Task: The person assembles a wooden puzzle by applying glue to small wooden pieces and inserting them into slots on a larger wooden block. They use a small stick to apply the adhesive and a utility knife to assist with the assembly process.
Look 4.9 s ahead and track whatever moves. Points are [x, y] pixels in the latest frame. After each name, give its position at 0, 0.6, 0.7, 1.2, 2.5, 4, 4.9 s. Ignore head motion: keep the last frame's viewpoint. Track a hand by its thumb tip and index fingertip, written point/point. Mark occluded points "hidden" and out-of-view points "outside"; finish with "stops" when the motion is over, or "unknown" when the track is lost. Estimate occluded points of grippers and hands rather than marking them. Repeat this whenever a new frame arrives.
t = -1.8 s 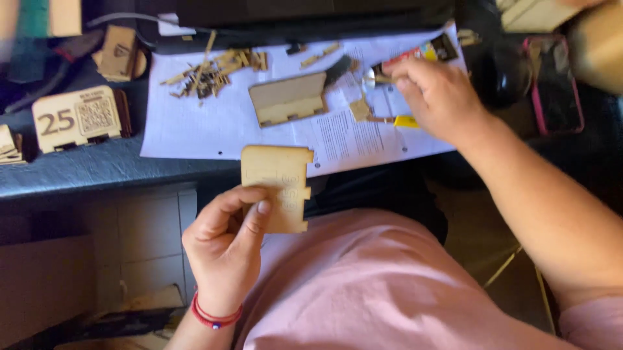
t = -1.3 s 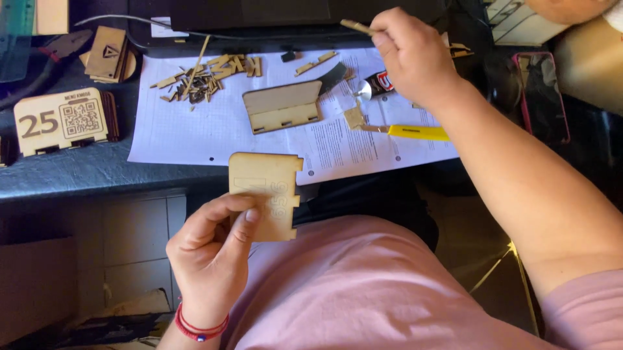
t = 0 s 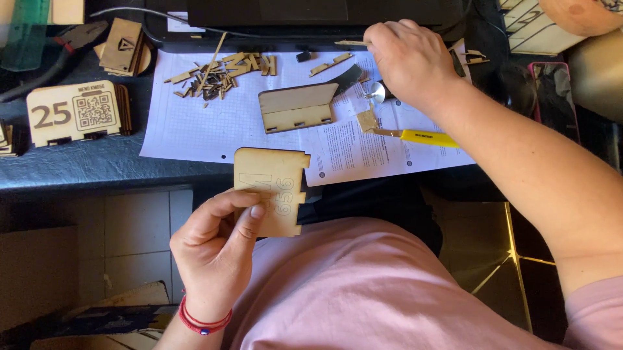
tabbed wooden panel engraved 656: [269, 192] [260, 194] [264, 193] [265, 190] [260, 192] [286, 192] [304, 181]
thin wooden glue stick: [357, 43] outside outside [415, 10] [429, 15] [415, 108] [366, 192]
left hand: [258, 207]/[254, 201] [250, 207]/[244, 201] [254, 207]/[249, 201] [255, 204]/[251, 198] [251, 206]/[244, 199] [274, 203]/[273, 195] [293, 194]/[290, 187]
right hand: [376, 47]/[377, 49] outside/[463, 3] [448, 3]/[445, 9] [420, 21]/[416, 32] [438, 33]/[434, 36] [414, 113]/[419, 107] [381, 188]/[385, 191]

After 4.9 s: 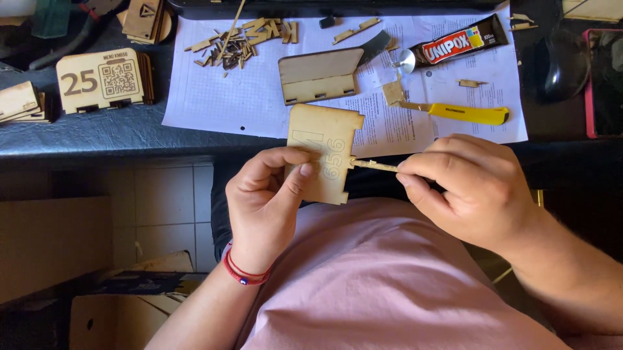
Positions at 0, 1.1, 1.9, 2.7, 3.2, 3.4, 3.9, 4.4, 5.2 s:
tabbed wooden panel engraved 656: [320, 155] [329, 155] [333, 161] [334, 154] [334, 153] [332, 154] [331, 153] [334, 160] [338, 169]
thin wooden glue stick: [386, 167] [389, 174] [398, 168] [392, 198] [390, 205] [392, 212] [396, 216] [411, 199] [428, 153]
left hand: [309, 167]/[306, 160] [316, 168]/[312, 163] [317, 172]/[313, 161] [319, 167]/[315, 159] [319, 168]/[315, 160] [319, 167]/[314, 160] [318, 166]/[312, 157] [319, 175]/[311, 161] [324, 185]/[319, 179]
right hand: [402, 164]/[406, 167] [406, 169]/[411, 177] [409, 172]/[411, 164] [409, 197]/[415, 198] [407, 212]/[411, 208] [409, 214]/[414, 212] [417, 224]/[419, 215] [437, 201]/[436, 201] [449, 150]/[461, 151]

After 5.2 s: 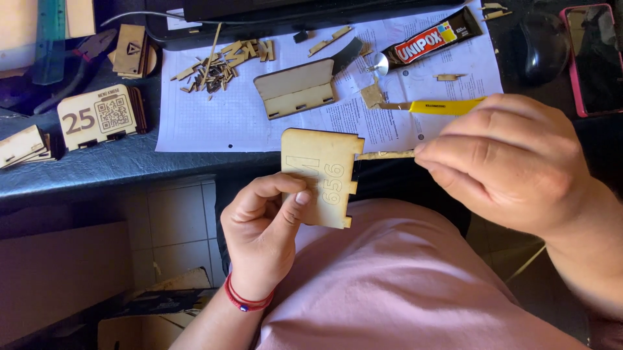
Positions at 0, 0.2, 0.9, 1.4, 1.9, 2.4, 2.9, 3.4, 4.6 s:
tabbed wooden panel engraved 656: [317, 178] [321, 179] [322, 179] [321, 184] [321, 190] [340, 200] [339, 199] [295, 194] [289, 199]
thin wooden glue stick: [396, 155] [398, 151] [398, 157] [426, 138] [422, 177] [396, 188] [372, 203] [408, 80] [390, 39]
left hand: [306, 194]/[300, 189] [307, 195]/[302, 192] [308, 196]/[305, 194] [308, 197]/[304, 194] [318, 204]/[318, 177] [333, 193]/[348, 170] [324, 187]/[336, 165] [289, 185]/[290, 163] [280, 193]/[283, 170]
right hand: [416, 150]/[426, 150] [417, 147]/[426, 147] [417, 156]/[421, 148] [450, 137]/[454, 124] [449, 176]/[443, 161] [412, 188]/[419, 172] [393, 199]/[391, 192] [430, 88]/[421, 82] [404, 49]/[402, 48]

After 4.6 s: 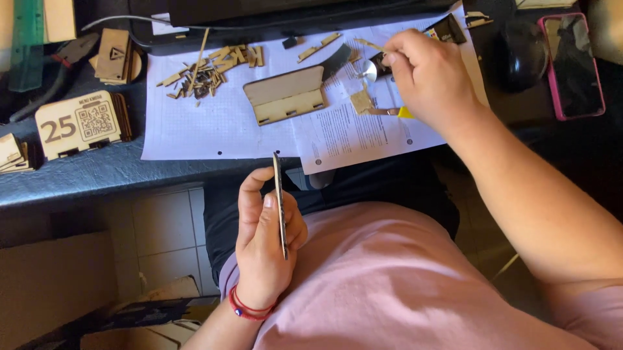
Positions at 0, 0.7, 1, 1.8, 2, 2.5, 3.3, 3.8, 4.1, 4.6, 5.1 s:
thin wooden glue stick: [377, 47] [376, 48] [388, 87] [389, 49] [378, 43] [402, 23] outside [386, 98] [377, 92] [374, 95] [399, 98]
right hand: [391, 56]/[389, 55] [391, 57]/[388, 56] [395, 90]/[387, 85] [400, 66]/[393, 43] [383, 52]/[378, 39] outside/[449, 0] [447, 3]/[440, 5] [412, 107]/[392, 91] [400, 105]/[383, 85] [396, 105]/[379, 91] [421, 109]/[407, 117]

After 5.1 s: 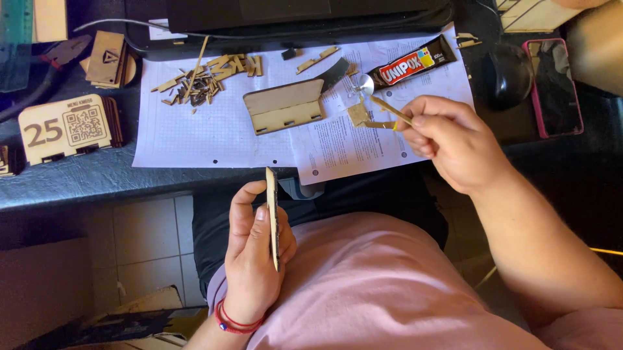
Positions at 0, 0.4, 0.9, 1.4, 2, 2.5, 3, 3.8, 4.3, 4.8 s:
tabbed wooden panel engraved 656: [273, 218] [286, 208] [308, 203] stops
thin wooden glue stick: [394, 111] [414, 106] [353, 186] [345, 185] [336, 202] [361, 210] [351, 219] [353, 229] [342, 224] [340, 222]
left hand: [263, 209]/[267, 188] [281, 199]/[285, 180] [292, 196]/[300, 172] stops
right hand: [415, 122]/[401, 129] [436, 136]/[419, 124] [388, 184]/[373, 174] [383, 182]/[365, 177] [376, 202]/[355, 188] [390, 208]/[366, 195] [385, 207]/[369, 202] [379, 230]/[359, 217] [373, 228]/[356, 217] [373, 222]/[357, 211]

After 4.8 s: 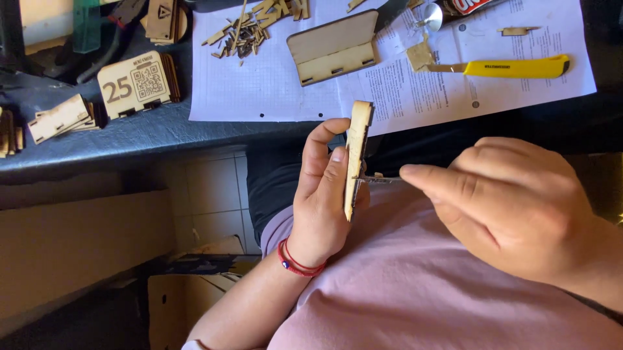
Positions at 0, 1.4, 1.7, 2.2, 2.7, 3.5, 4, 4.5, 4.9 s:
tabbed wooden panel engraved 656: [356, 160] [354, 162] [323, 156] [242, 120] [345, 52] [334, 59] [336, 59] [335, 56] [337, 53]
thin wooden glue stick: [388, 180] [394, 173] [425, 114] [461, 47] hidden hidden hidden hidden hidden
left hand: [340, 150]/[349, 127] [342, 150]/[352, 128] [310, 146]/[312, 123] [225, 143]/[177, 109] [316, 54]/[319, 39] [304, 66]/[286, 72] [304, 65]/[288, 71] [305, 64]/[288, 69] [303, 49]/[303, 48]
right hand: [427, 182]/[409, 168] [433, 181]/[422, 158] [575, 82]/[549, 68] [480, 46]/[467, 45] [405, 51]/[406, 8] [377, 45]/[364, 35] [374, 44]/[364, 36] [373, 42]/[364, 33] [371, 38]/[364, 27]

